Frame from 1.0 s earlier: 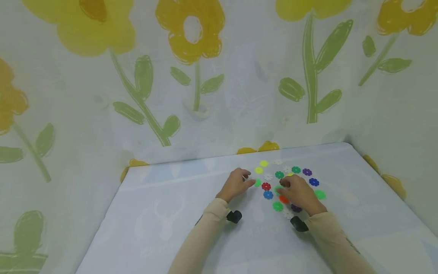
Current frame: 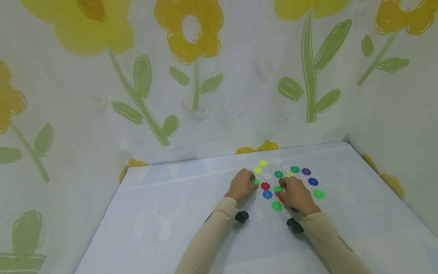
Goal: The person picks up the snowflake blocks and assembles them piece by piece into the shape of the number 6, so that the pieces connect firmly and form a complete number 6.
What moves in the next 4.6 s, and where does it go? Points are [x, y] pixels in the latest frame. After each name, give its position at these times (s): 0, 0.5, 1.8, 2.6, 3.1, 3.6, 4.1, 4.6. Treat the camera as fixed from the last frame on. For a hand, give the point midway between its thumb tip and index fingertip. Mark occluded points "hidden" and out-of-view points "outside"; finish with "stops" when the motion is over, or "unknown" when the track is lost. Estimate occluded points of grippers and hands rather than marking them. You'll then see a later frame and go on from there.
light green snowflake block: [256, 182] [255, 184] [237, 188] [229, 189] stops
light green snowflake block: [277, 189] [277, 190] [256, 185] [241, 185] [237, 188] stops
left hand: [255, 184] [253, 185] [234, 190] [225, 193] stops
right hand: [277, 192] [277, 193] [257, 186] [243, 188] [240, 191] stops

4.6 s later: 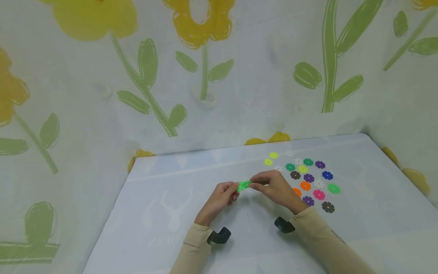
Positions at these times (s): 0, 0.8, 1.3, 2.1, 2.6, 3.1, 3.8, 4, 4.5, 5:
red snowflake block: hidden [276, 179] [275, 178] [274, 181] [275, 183] [267, 180] [257, 180] [256, 181] stops
right hand: [249, 184] [276, 171] [276, 176] [275, 182] [275, 180] [267, 176] [257, 177] [256, 178] [255, 180] [253, 180]

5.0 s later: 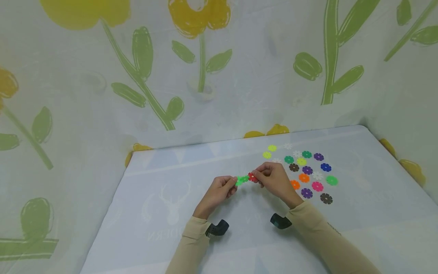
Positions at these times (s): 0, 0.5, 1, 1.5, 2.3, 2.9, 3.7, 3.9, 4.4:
light green snowflake block: [240, 181] [238, 180] [239, 179] [237, 175] [245, 195] [240, 196] stops
light green snowflake block: [246, 179] [244, 178] [245, 176] [241, 171] [245, 188] [239, 188] stops
red snowflake block: [252, 177] [251, 176] [251, 175] [248, 168] [245, 180] [238, 179] stops
right hand: [252, 174] [251, 174] [251, 172] [249, 167] [244, 179] [276, 159] [293, 168] [292, 171] [285, 167]

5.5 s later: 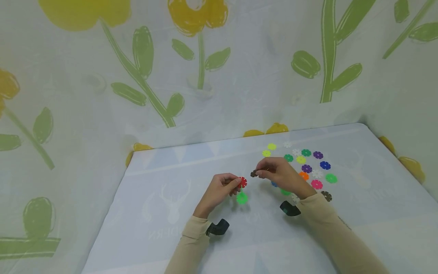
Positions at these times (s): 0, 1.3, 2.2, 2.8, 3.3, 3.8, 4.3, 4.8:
light green snowflake block: [242, 199] [244, 202] [240, 209] [238, 206] stops
light green snowflake block: [242, 191] [244, 194] [240, 200] stops
red snowflake block: [242, 182] [246, 187] [243, 193] [239, 191] stops
brown snowflake block: [254, 174] [248, 181] [247, 188] [244, 185] stops
yellow snowflake block: [301, 159] [301, 159] [301, 159] [301, 159] [301, 159] [301, 159] [300, 161] [293, 163]
right hand: [255, 174] [249, 181] [246, 186] [287, 154] [300, 160] [300, 161] [300, 162] [293, 159]

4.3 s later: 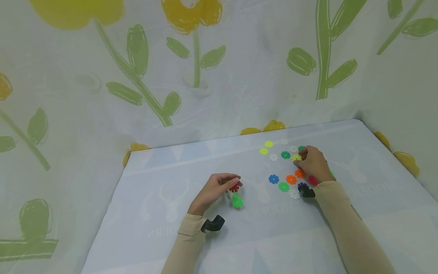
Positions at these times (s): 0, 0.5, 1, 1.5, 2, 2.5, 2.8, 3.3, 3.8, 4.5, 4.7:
light green snowflake block: [237, 202] [237, 203] [236, 203] [236, 204] [237, 205] [238, 205] [238, 206] [239, 206] [244, 208] stops
light green snowflake block: [235, 196] [235, 196] [234, 196] [235, 196] [236, 197] [236, 198] [236, 198] [237, 199] [240, 203] stops
red snowflake block: [235, 187] [234, 187] [234, 188] [235, 188] [236, 189] [236, 189] [236, 190] [236, 191] [235, 195] stops
brown snowflake block: [240, 181] [239, 181] [239, 181] [240, 182] [241, 183] [241, 185] [240, 185] [240, 186] [237, 188] stops
yellow snowflake block: [296, 158] [290, 160] [266, 163] [250, 171] [245, 173] [243, 175] [242, 176] [241, 177] [240, 182] [237, 184] [237, 184]
right hand: [297, 159] [289, 157] [267, 160] [251, 169] [246, 171] [243, 173] [242, 175] [240, 176] [237, 180] [262, 158] [277, 152]

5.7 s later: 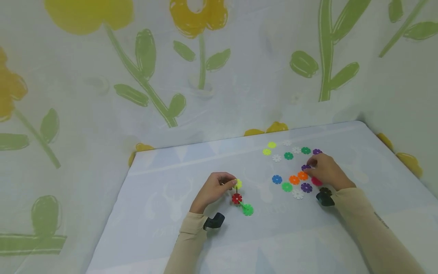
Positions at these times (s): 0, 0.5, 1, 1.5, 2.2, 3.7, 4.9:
light green snowflake block: [248, 210] [249, 211] [249, 212] [249, 212] [249, 214] [248, 220] [249, 216]
light green snowflake block: [243, 205] [243, 206] [243, 207] [243, 208] [243, 208] [242, 215] [242, 212]
brown snowflake block: [236, 190] [237, 191] [237, 192] [238, 193] [238, 193] [238, 199] [234, 199]
yellow snowflake block: [239, 184] [239, 185] [238, 185] [239, 186] [239, 186] [238, 193] [233, 193]
purple snowflake block: [306, 167] [290, 163] [264, 164] [251, 174] [244, 181] [243, 187] [236, 189]
right hand: [306, 169] [289, 164] [265, 166] [251, 175] [245, 182] [242, 188] [318, 161]

